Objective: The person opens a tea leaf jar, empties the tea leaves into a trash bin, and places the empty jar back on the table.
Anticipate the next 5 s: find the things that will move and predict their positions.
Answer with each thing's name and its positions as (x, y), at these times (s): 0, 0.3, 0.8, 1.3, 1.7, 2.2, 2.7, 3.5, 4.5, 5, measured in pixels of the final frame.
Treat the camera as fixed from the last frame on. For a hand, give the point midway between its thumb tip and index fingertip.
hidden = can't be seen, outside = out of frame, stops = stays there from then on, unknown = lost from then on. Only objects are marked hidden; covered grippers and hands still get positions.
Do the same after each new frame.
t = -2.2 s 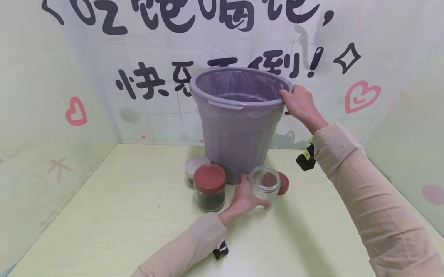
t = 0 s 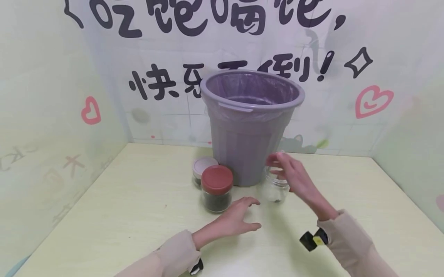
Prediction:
glass tea leaf jar: (217, 197) (217, 197) (217, 197) (217, 197) (218, 196) (220, 198) (231, 202) (242, 206) stops
red jar lid: (217, 178) (217, 178) (217, 178) (217, 178) (217, 178) (220, 181) (232, 186) (243, 189) stops
left hand: (253, 213) (237, 220) (204, 209) (197, 189) (206, 186) (210, 188) (221, 192) (238, 198) stops
right hand: (266, 155) (257, 177) (245, 188) (230, 184) (217, 182) (217, 183) (227, 188) (234, 189) stops

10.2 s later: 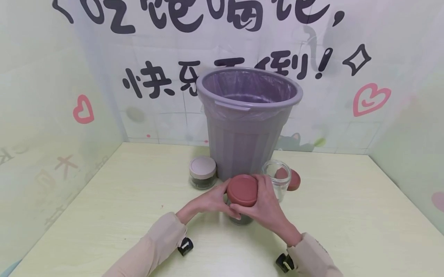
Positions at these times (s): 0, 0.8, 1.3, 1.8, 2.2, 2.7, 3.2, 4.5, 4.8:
glass tea leaf jar: (241, 207) (242, 206) (242, 203) (243, 203) (243, 203) (243, 203) (243, 202) (242, 200) (235, 192)
red jar lid: (243, 189) (245, 189) (260, 180) (302, 181) (311, 198) (299, 205) (296, 201) (299, 203) (299, 203)
left hand: (235, 198) (235, 197) (234, 198) (234, 199) (234, 199) (234, 199) (234, 199) (236, 199) (229, 190)
right hand: (235, 190) (238, 188) (253, 180) (295, 181) (304, 196) (293, 205) (290, 204) (300, 177) (298, 161)

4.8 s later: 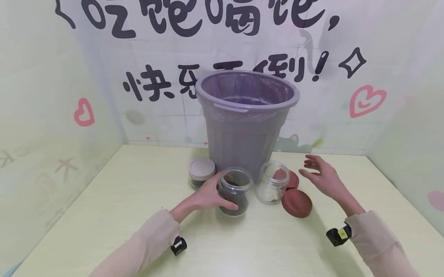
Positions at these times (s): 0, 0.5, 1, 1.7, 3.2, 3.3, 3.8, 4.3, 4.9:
glass tea leaf jar: (234, 192) (204, 157) (176, 110) (189, 59) (218, 55) (219, 54) (221, 50) stops
left hand: (229, 190) (200, 154) (173, 109) (182, 61) (210, 51) (211, 50) (215, 45) (219, 43) (222, 41)
right hand: (296, 162) (297, 111) (289, 90) (278, 94) (283, 96) stops

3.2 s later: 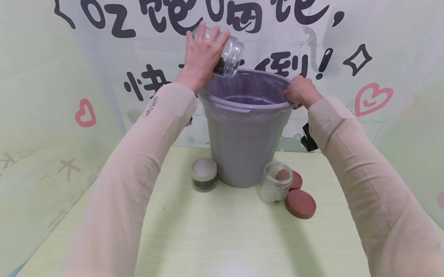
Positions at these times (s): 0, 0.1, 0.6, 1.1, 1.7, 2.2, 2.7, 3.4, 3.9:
glass tea leaf jar: (219, 53) (220, 52) (222, 49) (223, 47) (223, 46) (222, 45) (223, 44) (229, 46) (236, 54)
left hand: (210, 49) (212, 49) (216, 44) (220, 42) (223, 39) (225, 40) (229, 40) (235, 44) (239, 54)

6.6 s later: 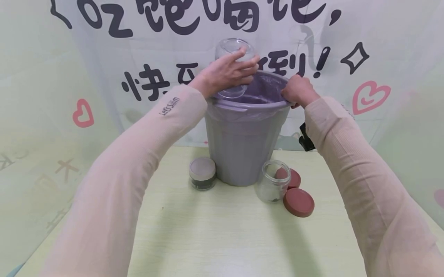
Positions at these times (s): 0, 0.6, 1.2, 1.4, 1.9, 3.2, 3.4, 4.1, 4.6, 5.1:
glass tea leaf jar: (233, 68) (228, 54) (195, 42) (177, 51) (163, 90) (208, 175) (220, 180) (234, 195) (240, 193) (246, 192)
left hand: (232, 70) (227, 52) (186, 47) (173, 54) (160, 89) (203, 174) (214, 180) (227, 194) (231, 193) (236, 192)

